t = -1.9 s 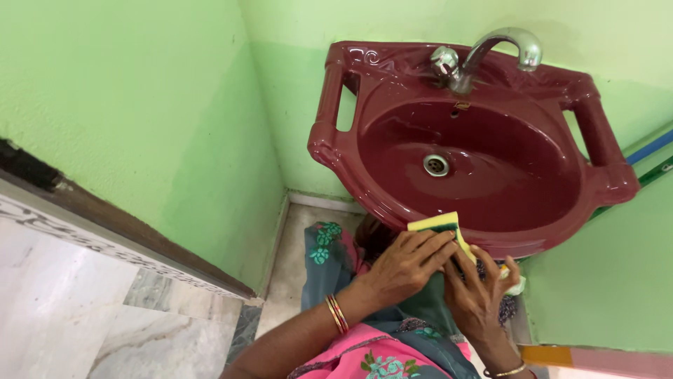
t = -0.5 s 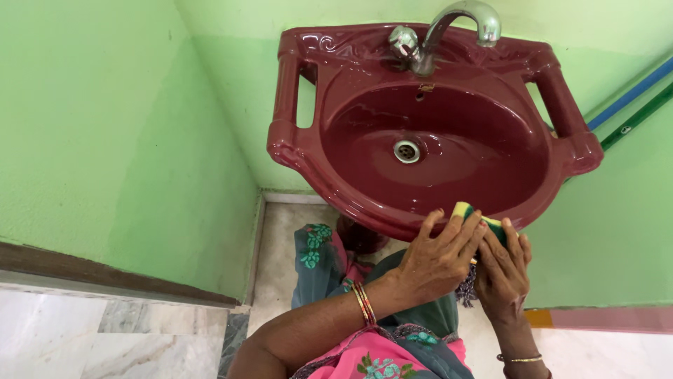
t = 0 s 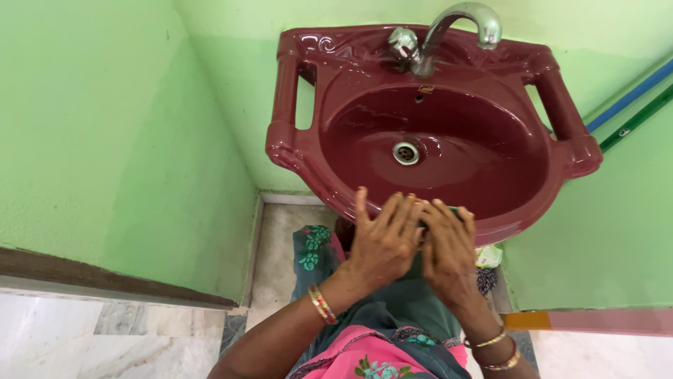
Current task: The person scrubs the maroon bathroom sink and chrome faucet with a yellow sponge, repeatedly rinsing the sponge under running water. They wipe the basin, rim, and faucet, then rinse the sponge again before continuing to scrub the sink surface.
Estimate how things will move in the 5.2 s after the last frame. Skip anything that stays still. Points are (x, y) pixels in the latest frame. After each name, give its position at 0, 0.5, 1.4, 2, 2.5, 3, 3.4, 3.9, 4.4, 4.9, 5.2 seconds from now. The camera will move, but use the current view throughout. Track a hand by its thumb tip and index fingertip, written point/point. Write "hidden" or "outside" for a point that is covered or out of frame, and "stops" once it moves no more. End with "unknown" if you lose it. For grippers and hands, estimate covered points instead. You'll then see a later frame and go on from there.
yellow and green sponge: (440, 215) (439, 214) (364, 197) (350, 184) (299, 137) (297, 122) (306, 130) (303, 125) (291, 173) (258, 136) (287, 156)
left hand: (421, 231)/(418, 199) (410, 244)/(411, 209) (342, 212)/(348, 183) (337, 219)/(335, 185) (286, 166)/(292, 132) (293, 143)/(291, 116) (306, 157)/(289, 131) (295, 156)/(287, 128) (290, 204)/(269, 180) (274, 170)/(256, 153) (294, 193)/(297, 186)
right hand: (427, 232)/(424, 210) (421, 246)/(417, 225) (352, 217)/(347, 200) (352, 230)/(340, 198) (311, 175)/(299, 144) (309, 151)/(292, 127) (324, 145)/(302, 137) (326, 149)/(297, 134) (297, 210)/(279, 192) (273, 179)/(249, 158) (297, 197)/(288, 182)

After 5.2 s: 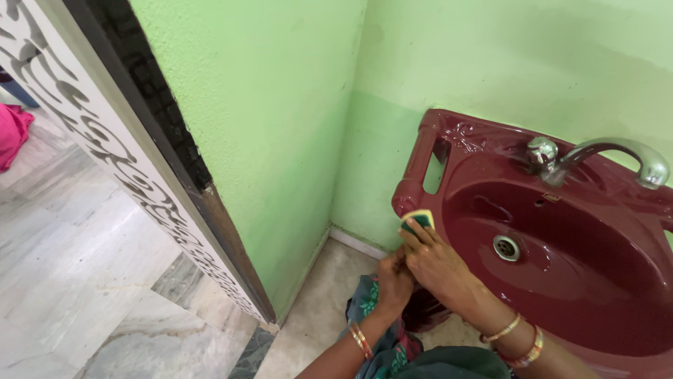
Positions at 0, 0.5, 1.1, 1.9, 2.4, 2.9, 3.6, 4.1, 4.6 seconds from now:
yellow and green sponge: (417, 221) (418, 192) (421, 165) (423, 128) (431, 113) (435, 127) (459, 183) (469, 172) (467, 174)
left hand: (411, 255)/(415, 250) (401, 220)/(396, 193) (412, 177)/(410, 171) (418, 141)/(414, 141) (431, 125)/(429, 116) (426, 143)/(424, 134) (462, 197)/(456, 185) (461, 203)/(457, 189) (460, 212)/(454, 191)
right hand: (414, 260)/(409, 243) (422, 230)/(403, 199) (429, 187)/(410, 165) (437, 149)/(418, 131) (440, 129)/(433, 106) (443, 149)/(432, 125) (481, 197)/(463, 177) (468, 196)/(459, 177) (469, 198)/(457, 178)

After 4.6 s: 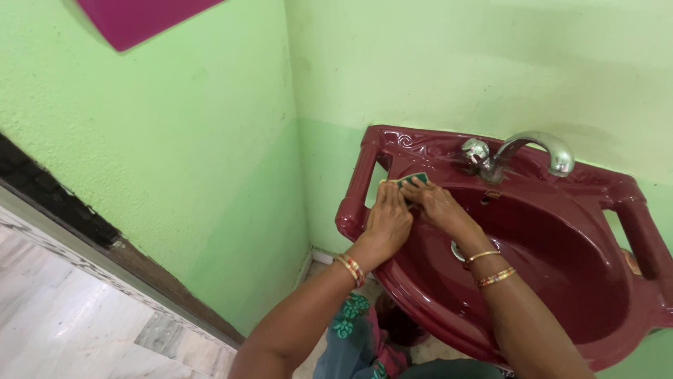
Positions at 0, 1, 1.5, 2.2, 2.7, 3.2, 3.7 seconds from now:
yellow and green sponge: (407, 181) (411, 178) (418, 162) (416, 173) (426, 162) (425, 171) (435, 164)
left hand: (404, 218)/(397, 199) (405, 217)/(400, 191) (409, 195)/(408, 165) (406, 209)/(406, 182) (413, 199)/(414, 166) (413, 204)/(413, 178) (426, 186)/(422, 176)
right hand: (414, 203)/(401, 186) (410, 213)/(406, 182) (424, 185)/(414, 164) (415, 211)/(411, 178) (425, 185)/(421, 164) (423, 203)/(420, 175) (446, 189)/(438, 162)

